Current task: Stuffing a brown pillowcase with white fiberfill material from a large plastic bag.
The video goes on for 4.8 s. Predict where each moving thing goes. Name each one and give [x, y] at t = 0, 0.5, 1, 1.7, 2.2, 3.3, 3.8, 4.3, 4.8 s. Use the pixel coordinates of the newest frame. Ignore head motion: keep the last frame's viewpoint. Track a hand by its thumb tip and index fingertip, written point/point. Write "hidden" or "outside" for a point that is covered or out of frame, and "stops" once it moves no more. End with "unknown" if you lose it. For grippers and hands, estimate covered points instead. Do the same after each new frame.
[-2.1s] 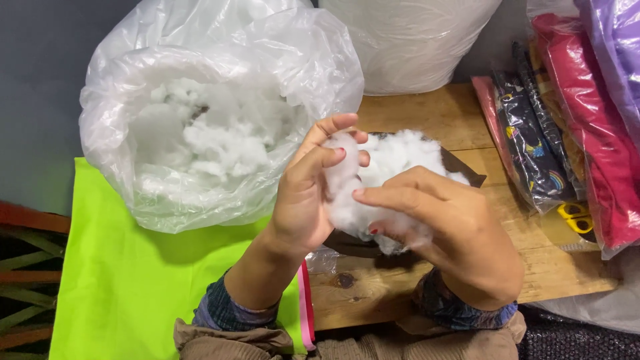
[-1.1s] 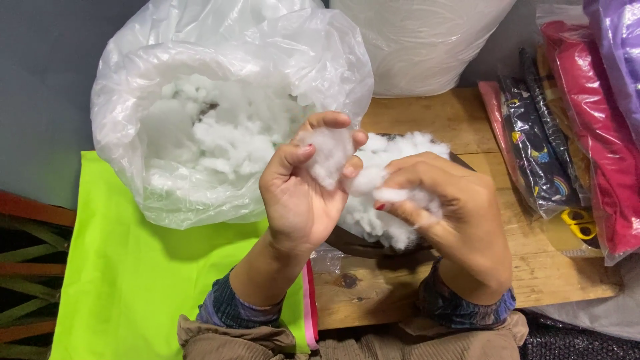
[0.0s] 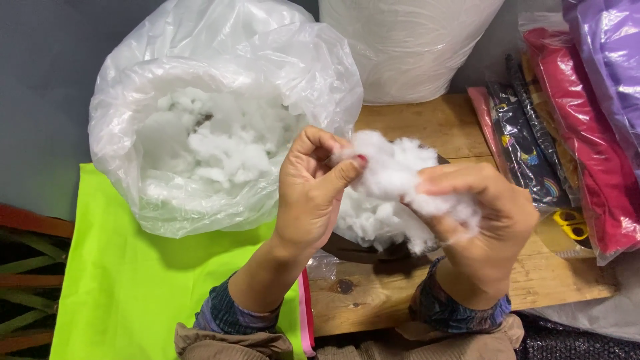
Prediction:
large white fiberfill clump: [405, 185] [412, 178] [391, 182] [400, 183] [402, 182] [395, 179] [490, 188] hidden hidden
left hand: [362, 161]/[335, 154] [369, 172]/[358, 155] [375, 184]/[370, 154] [376, 182]/[377, 170] [383, 190]/[386, 170] [368, 182]/[352, 168] [331, 171]/[327, 159] [375, 208]/[379, 165] [372, 223]/[368, 184]
right hand: [422, 203]/[429, 186] [429, 181]/[429, 176] [391, 197]/[391, 190] [400, 194]/[408, 182] [395, 195]/[407, 159] [395, 196]/[406, 180] [507, 182]/[536, 182] [390, 196]/[385, 160] [380, 202]/[386, 177]

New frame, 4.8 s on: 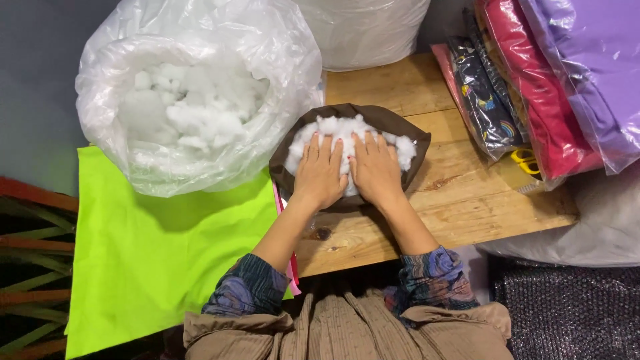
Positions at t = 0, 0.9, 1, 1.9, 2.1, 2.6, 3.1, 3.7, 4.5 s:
small white fiberfill clump: hidden hidden hidden hidden hidden [212, 123] [238, 86] [298, 104] [308, 117]
left hand: [345, 177]/[339, 143] [337, 137]/[332, 111] [337, 144]/[331, 119] [336, 137]/[322, 101] [278, 133]/[257, 96] [200, 140]/[204, 144] [205, 105]/[192, 75] [297, 118]/[295, 92] [309, 139]/[302, 70]
right hand: [351, 158]/[355, 135] [341, 130]/[344, 108] [341, 136]/[344, 114] [342, 123]/[355, 86] [291, 129]/[283, 90] [233, 135]/[231, 136] [256, 88]/[257, 79] [310, 140]/[316, 88] [319, 133]/[308, 130]

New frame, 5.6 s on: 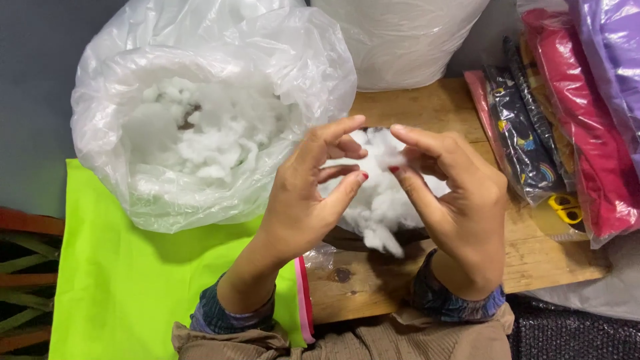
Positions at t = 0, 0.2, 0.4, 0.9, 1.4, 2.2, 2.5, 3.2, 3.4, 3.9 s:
small white fiberfill clump: [388, 160] [397, 163] [410, 190] [396, 301] [409, 290] [407, 165] [538, 174] hidden hidden hidden
left hand: [360, 175]/[360, 123] [371, 188]/[381, 152] [389, 216]/[402, 178] [376, 309]/[375, 296] [399, 300]/[395, 297] [352, 162]/[353, 163] [329, 143]/[335, 130] [363, 209]/[367, 181] [383, 193]/[381, 180] [379, 187]/[382, 156]
right hand: [394, 162]/[398, 130] [393, 161]/[395, 135] [410, 181]/[414, 167] [407, 303]/[401, 286] [414, 307]/[416, 300] [461, 174]/[462, 174] [459, 257]/[560, 186] [372, 198]/[371, 176] [375, 203]/[377, 181] [383, 189]/[381, 176]

